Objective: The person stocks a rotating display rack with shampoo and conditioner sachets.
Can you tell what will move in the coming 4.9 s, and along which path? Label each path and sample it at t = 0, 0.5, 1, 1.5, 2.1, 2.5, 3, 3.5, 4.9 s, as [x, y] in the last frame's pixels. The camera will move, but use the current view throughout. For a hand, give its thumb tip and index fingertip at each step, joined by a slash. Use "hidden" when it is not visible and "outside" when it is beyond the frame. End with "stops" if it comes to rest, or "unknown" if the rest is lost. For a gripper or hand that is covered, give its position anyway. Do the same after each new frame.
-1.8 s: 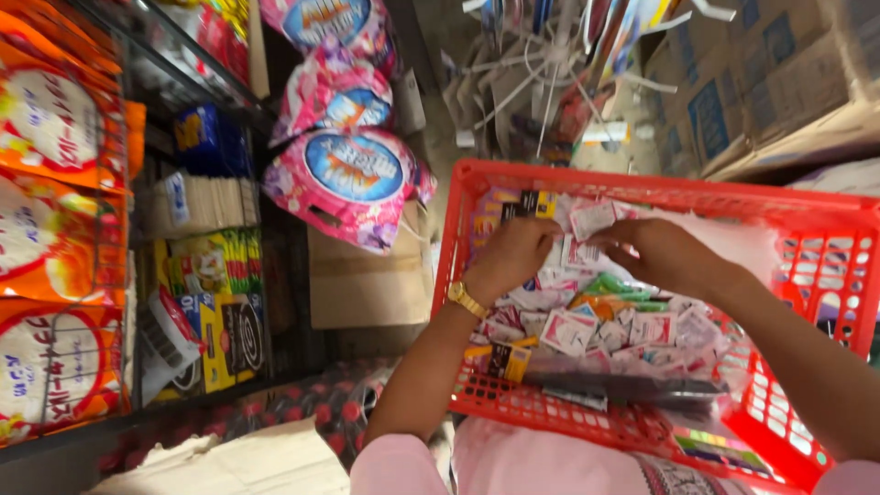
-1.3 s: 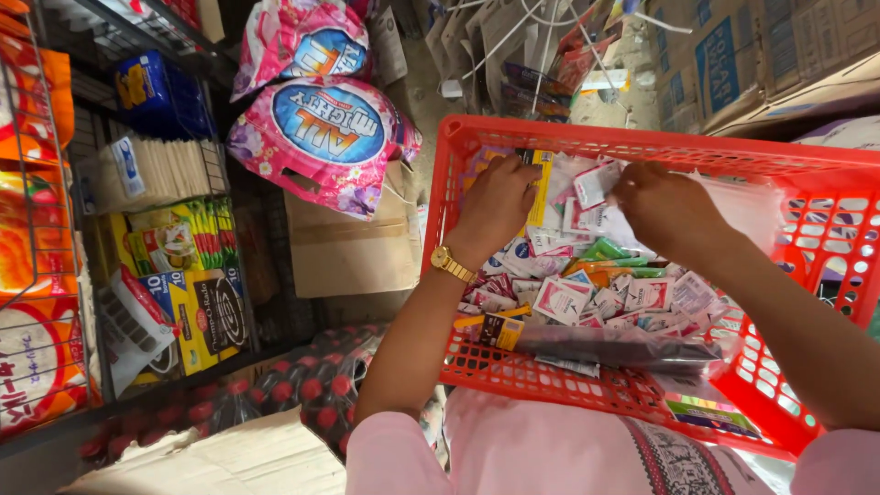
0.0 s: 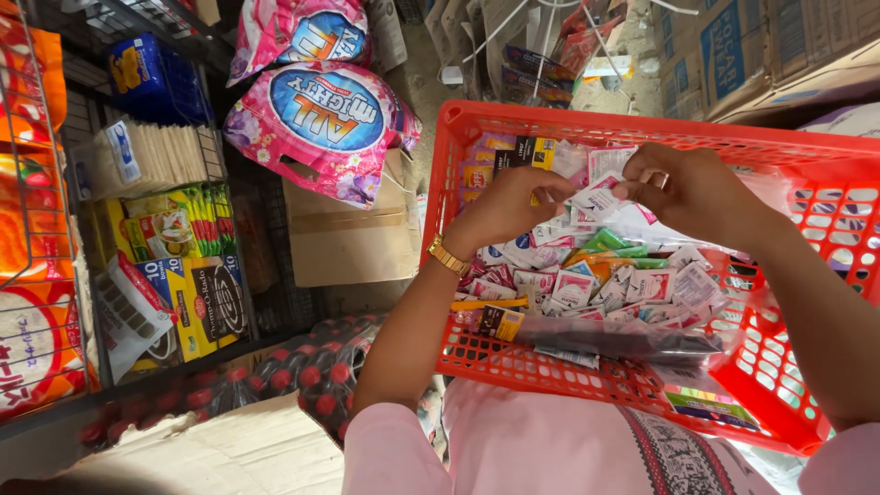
white and pink sachet: [594, 202] [600, 198] [595, 209] [588, 209] [580, 208] [585, 184] [602, 110] outside outside
left hand: [562, 211]/[574, 189] [569, 190]/[569, 184] [572, 193]/[568, 188] [579, 195]/[579, 196] [570, 174]/[564, 175] [573, 168]/[570, 165] [586, 90]/[586, 77] outside unknown
right hand: [616, 196]/[627, 185] [614, 195]/[627, 188] [608, 221]/[617, 213] [591, 210]/[582, 206] [589, 199]/[597, 208] [594, 183]/[591, 184] [626, 129]/[602, 105] outside outside

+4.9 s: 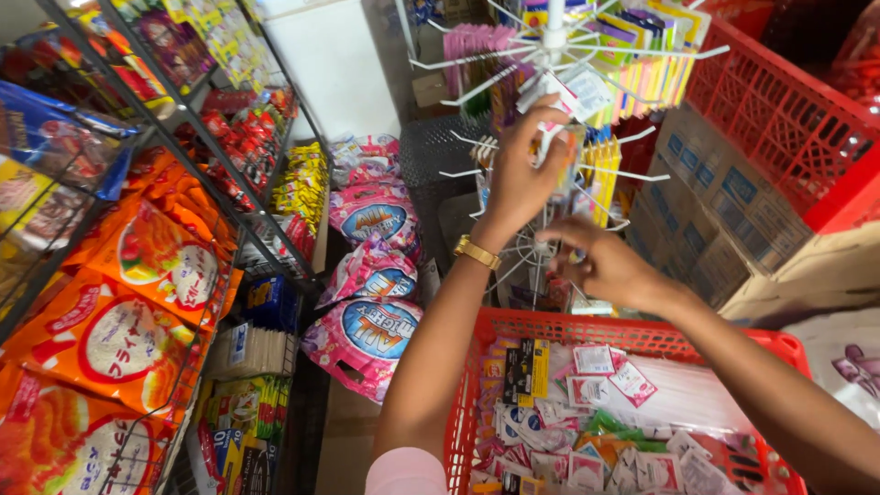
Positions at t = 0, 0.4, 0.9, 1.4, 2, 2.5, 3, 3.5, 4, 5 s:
white rotating wire display rack: [547, 151] [547, 151] [547, 151] [547, 151] [547, 151] [547, 151] [547, 151] [547, 151] [547, 151] [566, 159]
white and pink sachet: [553, 110] [566, 126] stops
white and pink sachet: [588, 391] [588, 391] [588, 391] [588, 391] [593, 413] [583, 400] [562, 403] [574, 414] [585, 382] [576, 383]
left hand: [562, 138]/[560, 118] [562, 315]/[567, 304] [546, 387]/[549, 378] [541, 391]/[542, 379] [554, 457]/[561, 411] [555, 444]/[554, 432] [551, 395]/[548, 383] [557, 402]/[566, 401] [593, 301]/[600, 282] [485, 151]/[483, 131]
right hand: [562, 268]/[541, 233] [587, 418]/[577, 407] outside outside [601, 448]/[597, 442] [588, 438]/[587, 432] [576, 429]/[563, 395] [591, 423]/[577, 404] [592, 384]/[586, 372] [581, 391]/[569, 375]

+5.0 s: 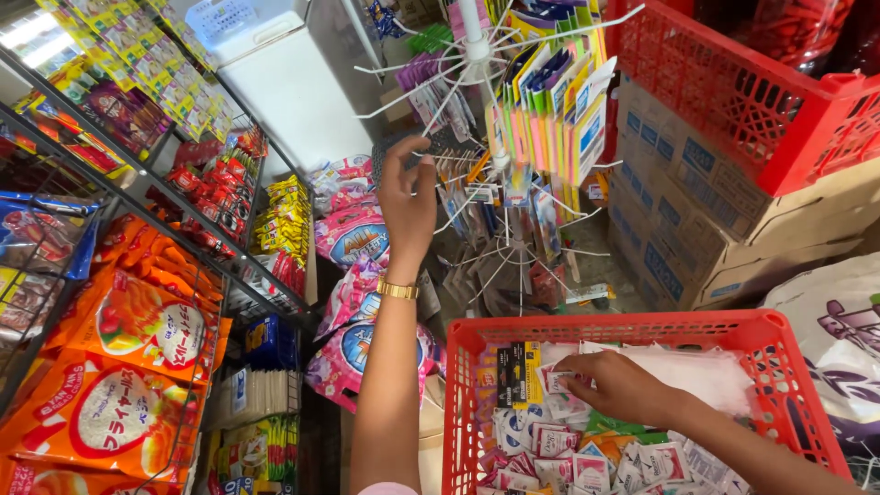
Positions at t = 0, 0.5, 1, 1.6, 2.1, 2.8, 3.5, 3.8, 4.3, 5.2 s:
white rotating wire display rack: [498, 158] [500, 165] [498, 157] [501, 154] [494, 159] [494, 159] [502, 157] [523, 307] stops
white and pink sachet: [558, 378] [556, 380] [562, 380] [560, 382] [560, 392] [563, 392] [603, 178] [557, 144] [536, 129] [506, 103]
left hand: [428, 160]/[423, 141] [491, 183]/[471, 141] [460, 196]/[458, 175] [462, 178]/[425, 129] [418, 188]/[394, 166] [519, 180]/[505, 132] [547, 143]/[568, 65] [502, 114]/[522, 82] [524, 130]/[514, 97] [521, 157]/[507, 118]
right hand: [567, 385]/[554, 370] [570, 395]/[554, 379] [574, 395]/[557, 381] [568, 402]/[553, 388] [569, 404]/[553, 391] [565, 394]/[551, 381] [617, 182]/[614, 170] [569, 149]/[571, 139] [544, 132]/[544, 114] [528, 158]/[521, 109]

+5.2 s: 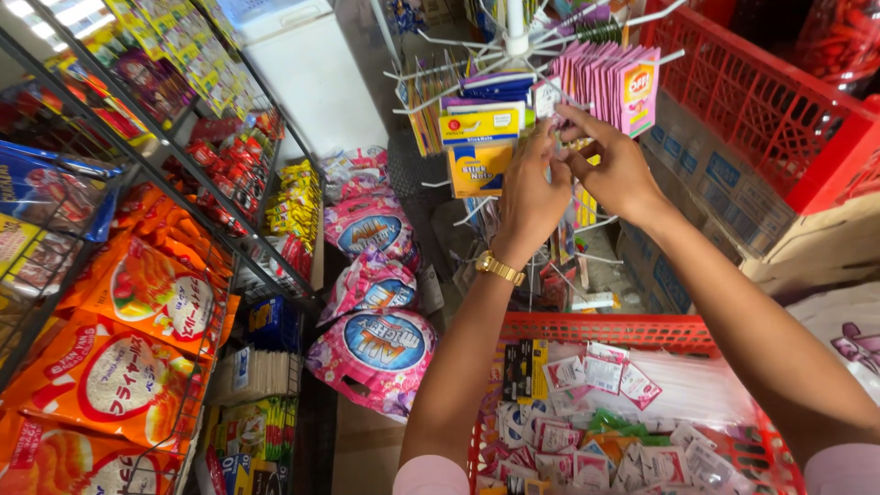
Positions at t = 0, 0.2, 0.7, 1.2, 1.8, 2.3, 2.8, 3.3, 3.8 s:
white and pink Dove sachet: hidden hidden hidden hidden [572, 476] [585, 444] [589, 431] [596, 431] [605, 315]
left hand: [557, 157]/[546, 115] [571, 198]/[568, 162] [592, 400]/[602, 383] [562, 464]/[560, 463] [568, 469]/[566, 466] [566, 432]/[566, 426] [572, 428]/[577, 417] [573, 427]/[580, 422] [578, 312]/[577, 299]
right hand: [564, 159]/[561, 106] [589, 217]/[577, 171] [617, 425]/[602, 411] [628, 460]/[619, 456] [586, 486]/[583, 473] [598, 453]/[595, 440] [600, 432]/[603, 431] [605, 430]/[603, 428] [620, 340]/[606, 316]

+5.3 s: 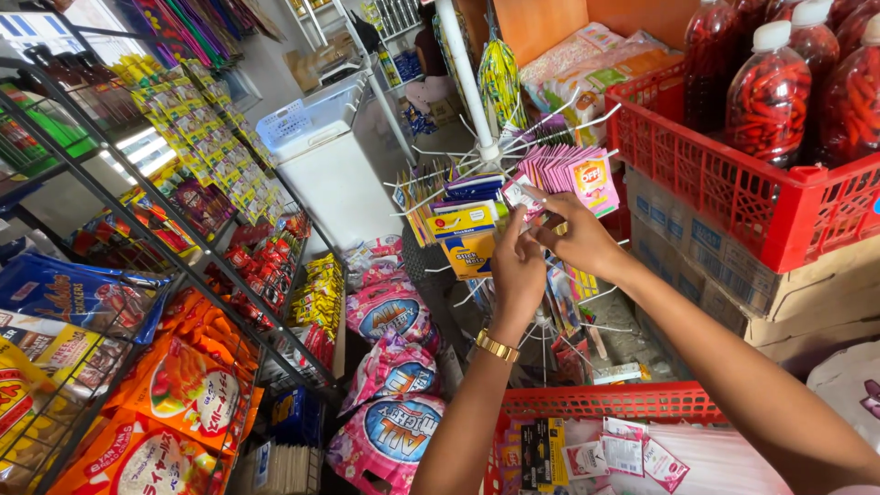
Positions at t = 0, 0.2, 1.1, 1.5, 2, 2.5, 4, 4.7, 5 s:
white and pink Dove sachet: [664, 466] [664, 466] [664, 466] [664, 466] [664, 466] [680, 491] [672, 478] [679, 478] [679, 478]
left hand: [535, 239]/[522, 207] [545, 265]/[535, 225] [591, 487]/[593, 475] outside/[598, 481] outside/[606, 477] outside/[606, 477] outside/[622, 485] outside outside
right hand: [538, 235]/[526, 189] [552, 255]/[535, 210] outside outside [676, 489]/[671, 482] outside/[691, 475] [681, 493]/[678, 476] outside outside

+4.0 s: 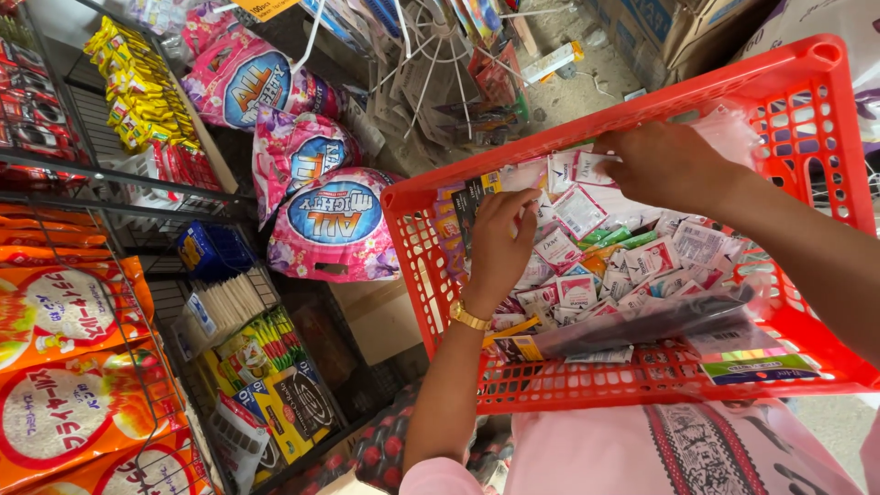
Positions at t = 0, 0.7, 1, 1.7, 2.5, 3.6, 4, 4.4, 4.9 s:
white and pink conditioner sachet: hidden hidden hidden [591, 237] [579, 218] [560, 199] [560, 199] hidden hidden
white and pink sachet: hidden hidden hidden hidden hidden [601, 244] [591, 227] [570, 201] [555, 208]
left hand: [536, 210]/[537, 191] [590, 263]/[588, 253] [583, 258]/[584, 249] [582, 238]/[580, 216] [562, 223]/[561, 201] [532, 214]/[539, 200] [565, 240]/[566, 218] [557, 224]/[554, 217] [535, 208]/[538, 203]
right hand: [600, 176]/[596, 157] [631, 230]/[625, 226] [623, 254]/[619, 244] [602, 218]/[597, 212] [605, 197]/[593, 198] [603, 241]/[602, 240] [595, 212]/[596, 203] [578, 205]/[590, 197] [562, 212]/[557, 201]

